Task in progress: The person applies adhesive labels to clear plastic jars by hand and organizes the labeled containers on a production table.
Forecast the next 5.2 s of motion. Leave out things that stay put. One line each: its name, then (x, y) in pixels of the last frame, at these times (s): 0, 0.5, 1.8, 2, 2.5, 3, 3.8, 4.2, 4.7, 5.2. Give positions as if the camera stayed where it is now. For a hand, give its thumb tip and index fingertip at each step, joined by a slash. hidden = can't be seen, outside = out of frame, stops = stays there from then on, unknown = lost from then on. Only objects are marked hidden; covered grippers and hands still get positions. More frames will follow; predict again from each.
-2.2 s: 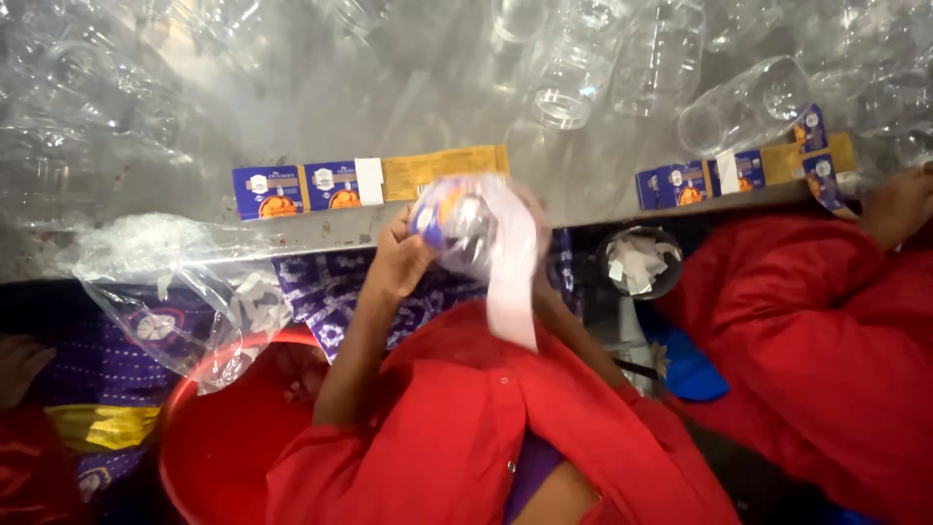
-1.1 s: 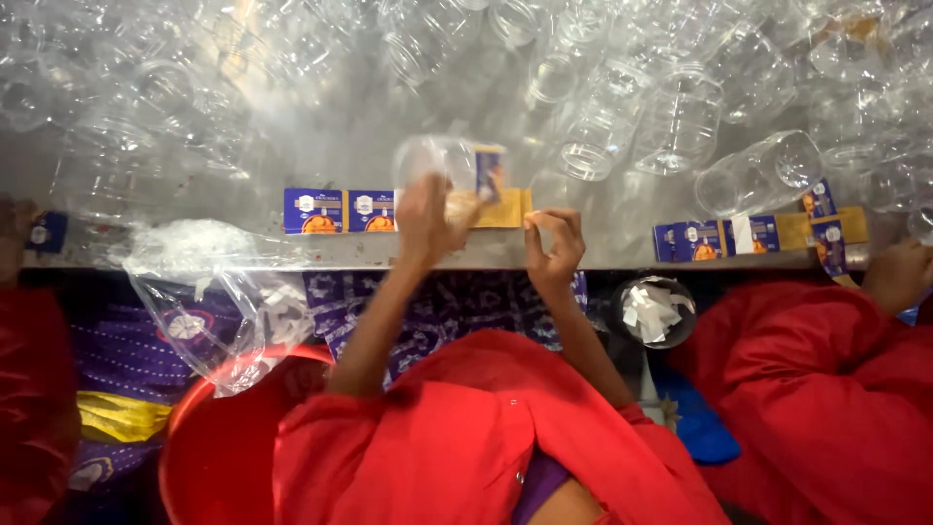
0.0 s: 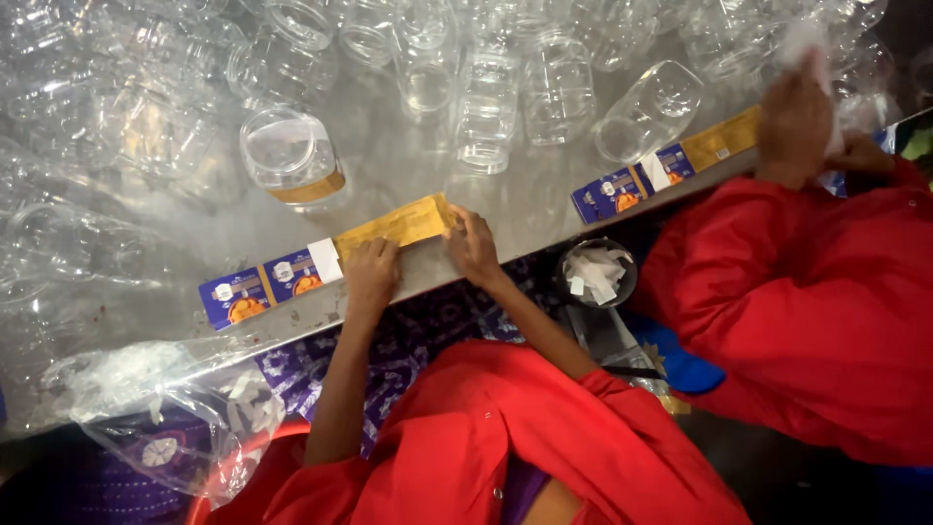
clear plastic jar: (485, 117) (485, 117) (485, 117) (485, 117) (485, 117) (485, 117) (485, 117) (448, 272) (456, 371) (450, 331)
purple and gold label: (391, 227) (438, 246) (332, 296) (379, 352) (437, 347) (460, 332) (620, 223) (567, 232) (462, 374) (428, 327)
left hand: (394, 258)/(392, 249) (438, 252)/(422, 266) (306, 302)/(314, 305) (291, 330)/(310, 325) (436, 311)/(426, 303) (461, 310)/(451, 297) (542, 200)/(515, 152) (418, 235)/(405, 227) (439, 378)/(414, 359) (398, 336)/(397, 315)
right hand: (444, 232)/(454, 204) (445, 230)/(444, 228) (430, 327)/(434, 310) (469, 295)/(473, 293) (434, 305)/(424, 286) (547, 254)/(545, 248) (615, 220)/(613, 211) (597, 233)/(601, 231) (481, 334)/(479, 324) (448, 315)/(448, 305)

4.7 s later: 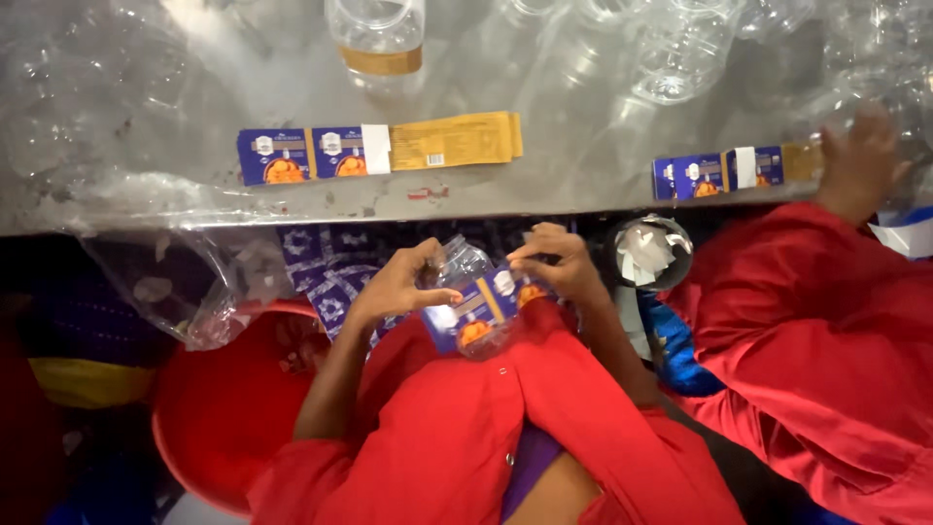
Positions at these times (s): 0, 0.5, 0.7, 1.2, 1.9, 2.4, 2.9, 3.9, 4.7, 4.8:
clear plastic jar: (378, 35) (378, 35) (378, 35) (378, 35) (375, 12) (267, 348) hidden hidden hidden hidden
clear plastic jar: (472, 299) (478, 257) (468, 195) (482, 182) (380, 147) (289, 437) hidden hidden hidden hidden
purple and gold label: (483, 305) (461, 246) (473, 202) (487, 183) (388, 145) (287, 445) hidden hidden hidden hidden
purple and gold label: hidden hidden hidden hidden hidden hidden hidden (500, 271) (511, 214) (493, 198)
left hand: (459, 301)/(437, 274) (432, 246)/(433, 224) (433, 201)/(421, 198) (457, 202)/(440, 195) (406, 52)/(378, 32) (277, 371)/(267, 366) (429, 209)/(423, 186) (509, 209)/(509, 201) (488, 208)/(492, 185) (480, 203)/(483, 187)
right hand: (514, 270)/(515, 259) (484, 240)/(487, 230) (496, 218)/(518, 206) (496, 200)/(494, 192) (475, 156)/(489, 112) (495, 161)/(488, 158) (495, 169)/(489, 162) (532, 164)/(525, 152) (609, 158)/(588, 159) (616, 164)/(595, 159)

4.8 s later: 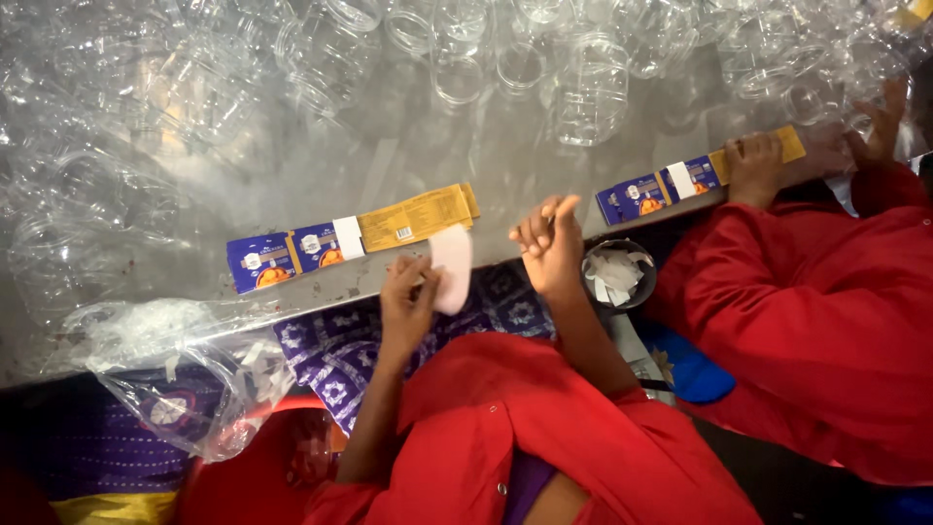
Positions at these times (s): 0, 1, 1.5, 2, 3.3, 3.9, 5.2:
clear plastic jar: (590, 90) (590, 90) (590, 90) (590, 90) (403, 277) (454, 352) (451, 362)
purple and gold label: (450, 270) (459, 330) (491, 317) (480, 255) (514, 239) (521, 249) (491, 346)
left hand: (440, 277)/(440, 262) (461, 297)/(458, 285) (488, 298)/(488, 270) (485, 246)/(477, 223) (404, 283)/(372, 262) (434, 334)/(407, 330) (440, 338)/(411, 344)
right hand: (548, 220)/(529, 219) (459, 287)/(456, 268) (600, 238)/(583, 236) (561, 260)/(572, 246) (534, 233)/(536, 227) (547, 250)/(550, 245) (519, 314)/(519, 309)

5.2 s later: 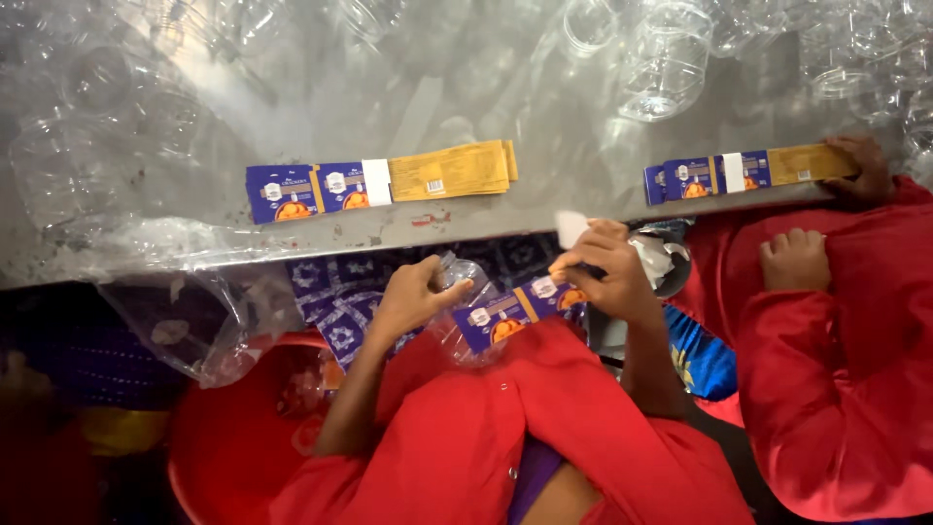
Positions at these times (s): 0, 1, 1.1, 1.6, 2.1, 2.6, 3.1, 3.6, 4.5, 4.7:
clear plastic jar: (469, 311) (470, 302) (472, 304) (478, 310) (488, 281) (528, 310) (520, 272) (510, 251) (491, 198) (476, 195)
purple and gold label: (522, 303) (482, 310) (483, 314) (487, 311) (479, 269) (523, 314) (533, 279) (522, 258) (500, 201) (484, 198)
left hand: (467, 286)/(435, 287) (450, 286)/(428, 286) (455, 306)/(429, 292) (457, 329)/(441, 296) (442, 289)/(442, 252) (462, 345)/(450, 280) (480, 329)/(444, 282) (478, 306)/(436, 265) (456, 230)/(439, 214) (449, 231)/(429, 215)
right hand: (557, 275)/(559, 269) (512, 270)/(512, 262) (507, 273)/(508, 265) (504, 263)/(505, 257) (495, 230)/(484, 223) (547, 224)/(494, 176) (543, 226)/(518, 189) (505, 216)/(518, 189) (511, 224)/(512, 222) (500, 222)/(502, 213)

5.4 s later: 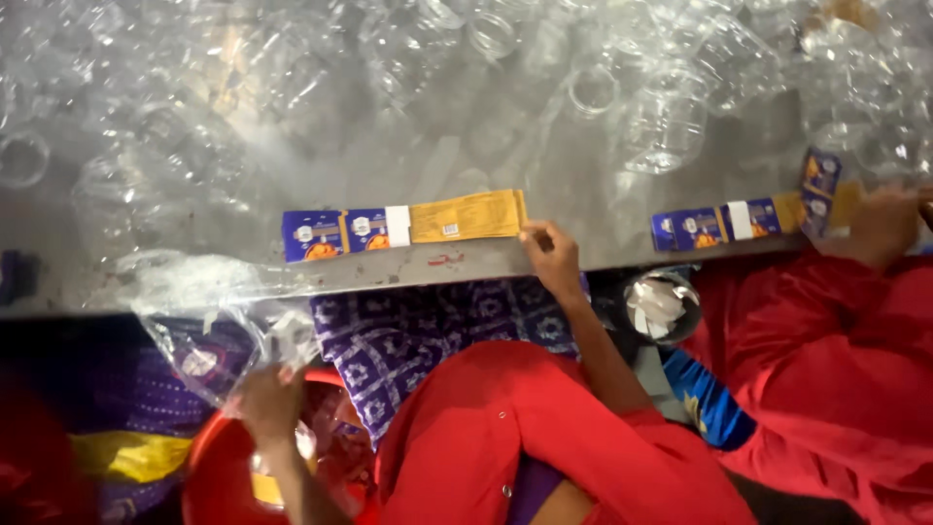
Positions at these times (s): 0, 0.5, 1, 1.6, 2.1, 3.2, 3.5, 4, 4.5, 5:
clear plastic jar: (284, 464) (293, 411) stops
purple and gold label: (271, 484) (289, 410) stops
purple and gold label: hidden hidden (464, 212) (464, 215) (582, 305) (495, 281) (405, 259) (475, 318) (491, 327) (513, 327)
left hand: (306, 367)/(281, 365) (484, 235)/(482, 217) (480, 230)/(475, 226) (482, 233)/(476, 231) (566, 294)/(572, 288) (481, 282)/(479, 271) (373, 253)/(376, 246) (478, 307)/(481, 293) (500, 303)/(502, 285) (519, 310)/(518, 295)
right hand: (524, 234)/(525, 225) (524, 222)/(528, 215) (526, 221)/(527, 215) (518, 221)/(522, 213) (520, 225)/(524, 212) (571, 240)/(565, 232) (480, 306)/(482, 288) (506, 284)/(518, 280) (516, 283)/(509, 273) (582, 273)/(567, 272)

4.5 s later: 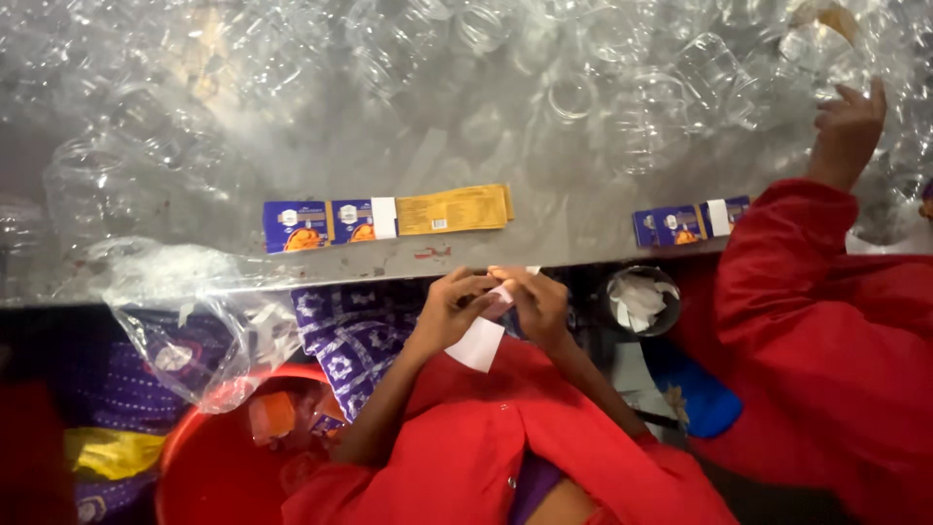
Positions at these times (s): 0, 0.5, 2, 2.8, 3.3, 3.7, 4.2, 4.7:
clear plastic jar: (394, 48) (394, 48) (394, 48) (469, 338) (471, 339) (472, 346) (476, 314) (454, 239)
purple and gold label: (485, 324) (507, 323) (610, 254) (535, 285) (501, 324) (491, 345) (463, 304) (463, 264)
left hand: (493, 300)/(495, 281) (512, 306)/(511, 291) (398, 99)/(382, 80) (453, 317)/(448, 295) (454, 321)/(438, 309) (460, 349)/(440, 326) (435, 316)/(431, 290) (446, 267)/(416, 266)
right hand: (509, 279)/(502, 269) (574, 267)/(559, 266) (627, 240)/(628, 236) (573, 274)/(571, 269) (537, 295)/(533, 289) (520, 304)/(518, 296) (485, 289)/(483, 278) (485, 291)/(479, 291)

